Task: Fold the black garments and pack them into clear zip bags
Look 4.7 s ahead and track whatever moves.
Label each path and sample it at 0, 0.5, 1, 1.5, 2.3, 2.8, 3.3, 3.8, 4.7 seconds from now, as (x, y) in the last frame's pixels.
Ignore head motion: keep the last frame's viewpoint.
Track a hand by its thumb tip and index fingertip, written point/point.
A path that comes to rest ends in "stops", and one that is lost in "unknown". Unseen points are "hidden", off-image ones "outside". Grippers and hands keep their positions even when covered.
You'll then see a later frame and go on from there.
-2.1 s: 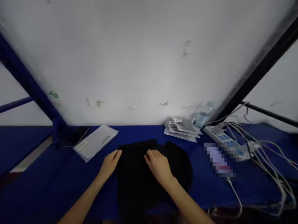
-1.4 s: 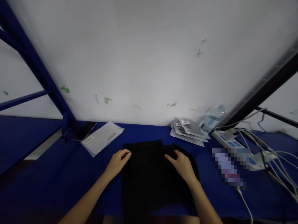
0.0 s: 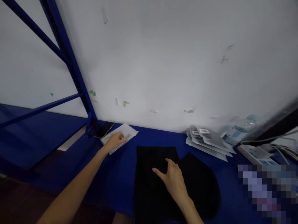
black garment: (154, 174) (153, 174) (171, 189) (163, 182) (164, 175) (165, 170) (164, 167) (162, 165) (158, 173)
clear zip bag with barcode label: (120, 137) (119, 137) (155, 160) (158, 161) (163, 163) (163, 162) (162, 162) (161, 164) (157, 170)
left hand: (128, 139)/(125, 139) (126, 140)/(123, 142) (153, 177)/(156, 178) (153, 167)/(154, 170) (154, 175)/(155, 178) (157, 176)/(164, 180) (162, 192)/(168, 175) (146, 179)/(146, 185) (139, 182)/(136, 190)
right hand: (155, 166)/(164, 159) (153, 166)/(158, 155) (173, 196)/(169, 172) (166, 181)/(160, 173) unknown

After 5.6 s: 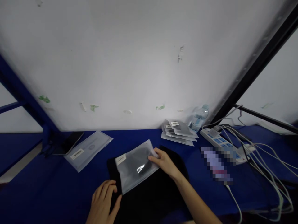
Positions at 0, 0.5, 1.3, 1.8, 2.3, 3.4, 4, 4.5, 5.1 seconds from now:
black garment: (138, 166) (172, 129) (160, 131) stops
black garment: (154, 190) (154, 190) (143, 185) (140, 195) (145, 195) (140, 184) (141, 171) (149, 171) (135, 173)
clear zip bag with barcode label: (137, 166) (171, 128) (160, 131) stops
left hand: (119, 195)/(119, 191) (120, 195)/(120, 188) (106, 174)/(108, 170) (108, 175)/(109, 176) (113, 190)/(125, 176) (89, 218)/(98, 207) (106, 183)/(113, 171) (114, 194)/(120, 176) (115, 193)/(120, 176)
right hand: (149, 156)/(151, 157) (178, 124)/(181, 126) (150, 145)/(150, 143) (154, 159)/(151, 159) (162, 148)/(163, 148) (176, 187)/(175, 186) (174, 161)/(177, 165) (184, 159)/(187, 161) (155, 166)/(155, 159)

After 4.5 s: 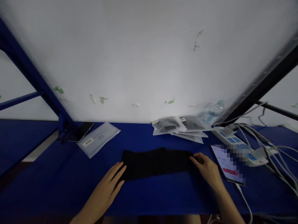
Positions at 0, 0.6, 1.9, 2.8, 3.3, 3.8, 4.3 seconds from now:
black garment: (156, 163) (146, 163) (148, 164) (150, 177) (148, 181) (140, 174) (141, 171)
clear zip bag with barcode label: (99, 139) (99, 139) (99, 139) (115, 151) (131, 157) (131, 155) (133, 154)
left hand: (121, 181)/(127, 166) (122, 180)/(127, 165) (118, 164)/(123, 158) (122, 157)/(121, 161) (135, 167)/(136, 170) (131, 158)/(132, 162) (133, 168)/(133, 167)
right hand: (192, 155)/(194, 157) (161, 160)/(161, 153) (136, 186)/(134, 173) (152, 170)/(159, 161) (149, 177)/(148, 160) (143, 170)/(142, 165) (141, 161)/(140, 160)

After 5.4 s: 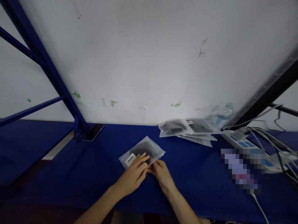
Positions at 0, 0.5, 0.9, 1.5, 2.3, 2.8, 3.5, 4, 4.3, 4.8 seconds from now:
black garment: (145, 155) (143, 158) (143, 158) (139, 155) (139, 155) (142, 153) (144, 154) (143, 153) (143, 152) (165, 128)
clear zip bag with barcode label: (142, 155) (142, 161) (141, 160) (139, 156) (139, 156) (142, 153) (143, 154) (141, 154) (141, 152) (165, 128)
left hand: (146, 170)/(149, 172) (153, 161)/(159, 152) (152, 162)/(157, 157) (153, 160)/(157, 159) (158, 159)/(159, 161) (130, 168)/(132, 171) (130, 164)/(133, 153) (142, 161)/(143, 146) (142, 162)/(142, 146) (140, 159)/(137, 144)
right hand: (150, 157)/(146, 160) (165, 151)/(165, 152) (161, 151)/(163, 154) (158, 156)/(161, 159) (162, 162)/(158, 157) (163, 158)/(163, 163) (171, 155)/(166, 150) (150, 148)/(155, 147) (149, 148)/(154, 151) (170, 121)/(173, 122)

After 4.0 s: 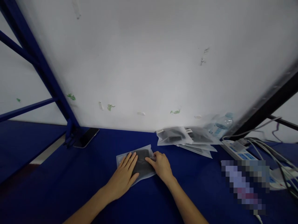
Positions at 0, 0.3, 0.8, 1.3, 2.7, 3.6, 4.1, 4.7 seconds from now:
black garment: (139, 164) (139, 162) (163, 136) (160, 137) stops
clear zip bag with barcode label: (137, 165) (137, 163) (163, 136) (159, 137) stops
left hand: (138, 173)/(139, 156) (137, 174)/(138, 156) (135, 171)/(133, 154) (135, 172)/(134, 155) stops
right hand: (146, 157)/(152, 156) (146, 157)/(152, 161) (169, 128)/(172, 130) (154, 141)/(154, 134) (174, 168)/(172, 161) (174, 168)/(171, 161) (175, 167)/(171, 161) (172, 168)/(170, 159)

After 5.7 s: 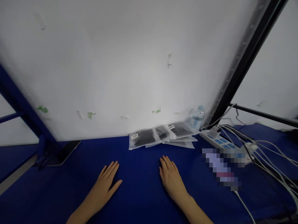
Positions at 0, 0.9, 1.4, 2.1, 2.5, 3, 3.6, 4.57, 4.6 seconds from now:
black garment: (145, 138) (145, 138) (145, 138) (145, 138) (145, 138) (145, 138) (145, 138) (139, 175) (139, 175)
clear zip bag with barcode label: (144, 138) (144, 138) (144, 138) (144, 138) (144, 138) (144, 138) (144, 138) (139, 174) (139, 175)
right hand: (161, 167)/(159, 158) (161, 166)/(160, 158) (160, 166)/(160, 158) (160, 167)/(160, 158) (160, 167)/(160, 159) (160, 167)/(160, 159) (137, 154)/(130, 148) (126, 207)/(120, 202) (126, 207)/(120, 203)

